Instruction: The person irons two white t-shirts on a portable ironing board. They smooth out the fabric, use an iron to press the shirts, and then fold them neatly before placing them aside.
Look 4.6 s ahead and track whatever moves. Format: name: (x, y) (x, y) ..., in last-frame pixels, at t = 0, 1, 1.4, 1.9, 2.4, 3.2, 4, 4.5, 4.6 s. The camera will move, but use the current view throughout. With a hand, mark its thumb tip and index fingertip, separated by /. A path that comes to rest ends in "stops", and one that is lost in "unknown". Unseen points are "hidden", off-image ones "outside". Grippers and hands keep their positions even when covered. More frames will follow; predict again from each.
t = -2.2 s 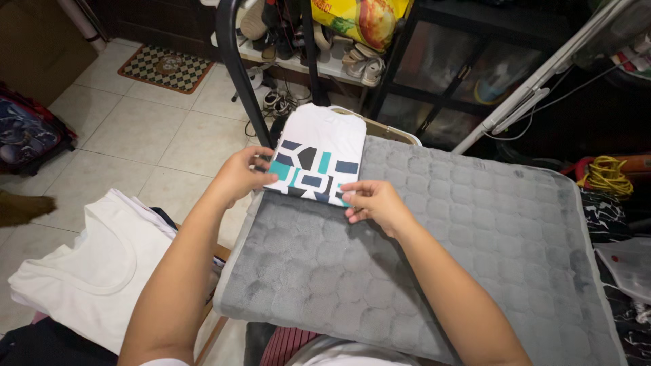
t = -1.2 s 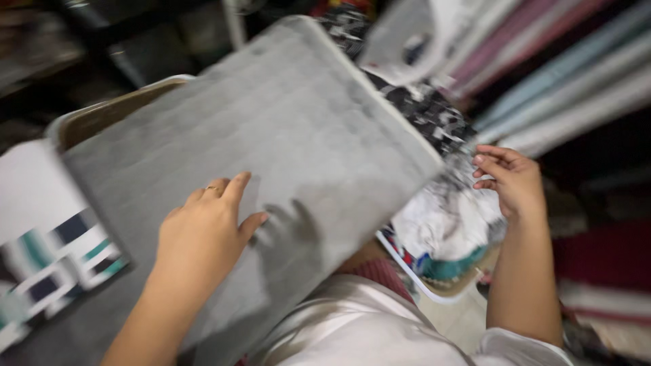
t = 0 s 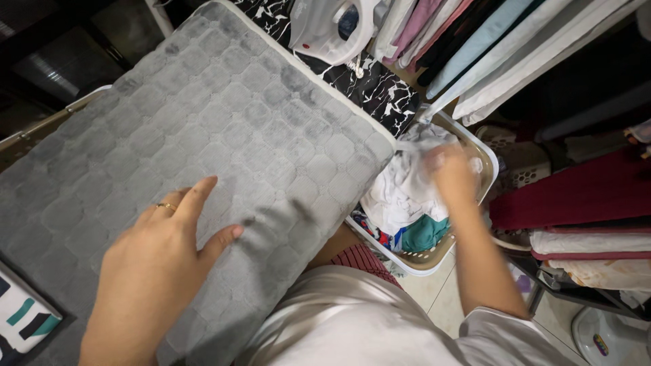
plain white t-shirt: (409, 193) (349, 108) (159, 160) (131, 198) (156, 172) (105, 197) (86, 182) (94, 194) (89, 193)
left hand: (241, 233)/(203, 185) (275, 298)/(261, 214) (83, 241)/(92, 211) outside (114, 205)/(71, 186) outside (19, 189)/(6, 167) outside outside
right hand: (442, 158)/(441, 151) outside outside (128, 148)/(104, 128) (149, 189)/(131, 169) (53, 207)/(24, 171) (66, 177)/(5, 135) (73, 191)/(21, 154) (68, 166)/(31, 136)

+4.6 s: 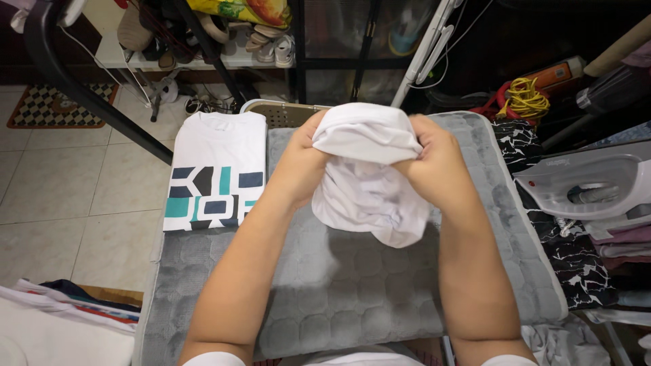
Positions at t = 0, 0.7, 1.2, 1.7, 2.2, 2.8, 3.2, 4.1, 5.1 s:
plain white t-shirt: (369, 173) (351, 179) (410, 145) (369, 170) (381, 171) (373, 172) (356, 164) (367, 140) (393, 132)
left hand: (347, 136)/(354, 114) (365, 173)/(370, 152) (320, 143)/(320, 128) (358, 145)/(361, 116) (342, 153)/(347, 132) (346, 144)/(375, 139) (365, 176)/(376, 147) (219, 89)/(209, 83) (276, 131)/(274, 113)
right hand: (383, 155)/(386, 129) (376, 166)/(376, 143) (592, 140)/(578, 124) (382, 192)/(381, 176) (441, 125)/(423, 123) (398, 115)/(407, 110) (398, 142)/(399, 148) (567, 82)/(583, 70) (535, 120)/(521, 116)

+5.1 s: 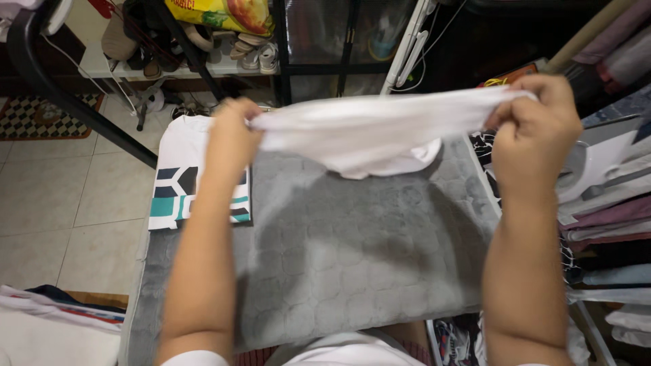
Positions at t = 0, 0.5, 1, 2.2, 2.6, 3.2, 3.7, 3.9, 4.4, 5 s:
plain white t-shirt: (376, 130) (334, 80) (362, 177) (366, 255) (356, 264) (325, 288) (378, 180) (365, 188) (369, 177) (371, 185)
right hand: (511, 117)/(497, 114) (543, 68)/(520, 55) (507, 217)/(490, 211) (563, 269)/(560, 272) (522, 280)/(539, 279) (576, 272)/(578, 264) (520, 108)/(541, 85) (475, 159)/(489, 138) (487, 238)/(493, 238) (520, 224)/(530, 223)

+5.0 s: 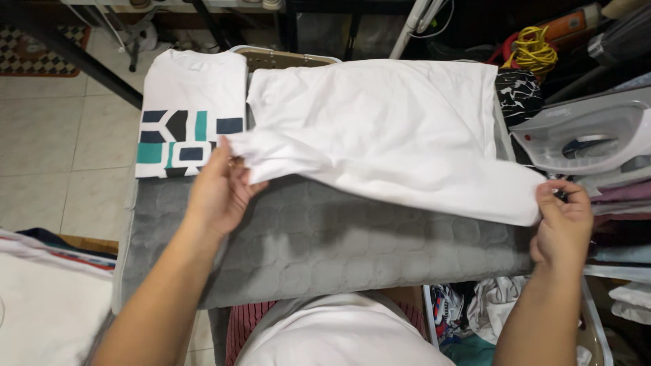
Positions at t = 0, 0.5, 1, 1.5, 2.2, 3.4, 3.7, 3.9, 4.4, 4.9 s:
plain white t-shirt: (381, 137) (377, 145) (370, 159) (373, 163) (380, 195) (365, 188) (371, 187) (371, 188) (376, 190) (372, 195)
left hand: (230, 145)/(246, 148) (265, 177)/(258, 162) (218, 293)/(232, 288) (250, 201)/(239, 200) (240, 218)/(235, 227) (246, 145)/(225, 142) (259, 203)/(245, 192) (263, 212)/(258, 202) (238, 216)/(216, 195) (242, 243)/(242, 222)
right hand: (542, 188)/(553, 187) (516, 211)/(535, 197) (522, 242)/(534, 220) (517, 255)/(526, 229) (544, 224)/(548, 216) (456, 110)/(463, 94) (353, 169)/(351, 139) (283, 235)/(280, 186) (273, 312)/(258, 274) (272, 323)/(269, 312)

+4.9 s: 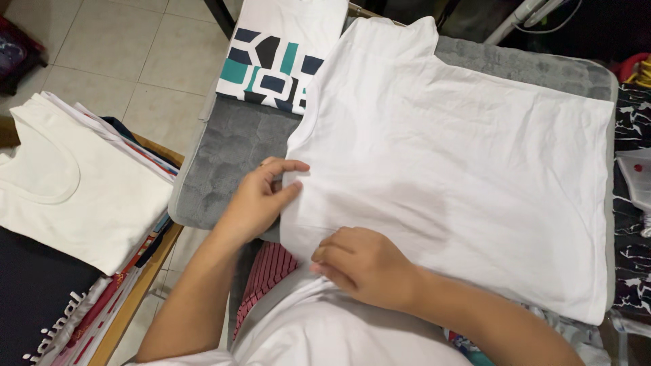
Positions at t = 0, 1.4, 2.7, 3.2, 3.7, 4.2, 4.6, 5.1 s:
plain white t-shirt: (448, 178) (425, 173) (432, 159) (421, 157) (430, 161) stops
white and gray clothes iron: (637, 181) (637, 181) (637, 181) (637, 181) outside (647, 163) outside outside
left hand: (303, 191)/(307, 171) (344, 49)/(322, 42) (586, 100)/(595, 72) (627, 79)/(625, 73) (482, 104)/(486, 69) (432, 112)/(425, 65) stops
right hand: (321, 273)/(319, 262) (606, 100)/(618, 99) (586, 258)/outside (586, 297)/(623, 287) outside (569, 157)/(606, 151) (631, 80)/outside (644, 103)/outside

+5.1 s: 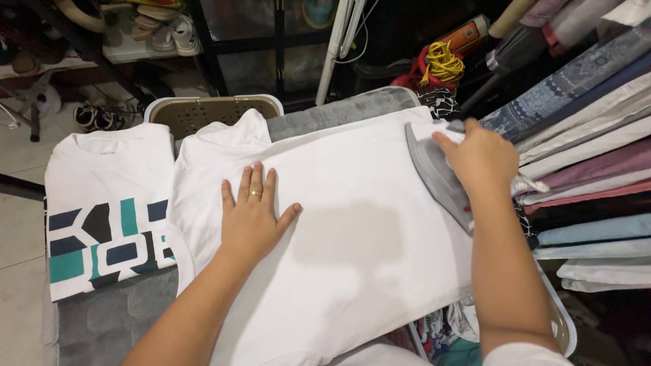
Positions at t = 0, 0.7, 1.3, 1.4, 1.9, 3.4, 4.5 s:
plain white t-shirt: (320, 234) (320, 234) (320, 234) (320, 234) (320, 234) (322, 244) (340, 250)
white and gray clothes iron: (448, 168) (463, 223) (421, 159) (439, 185) (437, 142) (354, 154) (265, 206)
left hand: (298, 206)/(269, 170) (297, 205)/(268, 168) (296, 207)/(269, 169) (296, 207)/(269, 169) (296, 209)/(269, 171) (179, 213)/(161, 209) (176, 208)/(162, 210)
right hand: (434, 134)/(465, 131) (449, 197)/(475, 181) (406, 136)/(431, 124) (427, 159)/(453, 147) (427, 114)/(456, 107) (320, 144)/(346, 121) (220, 204)/(258, 186)

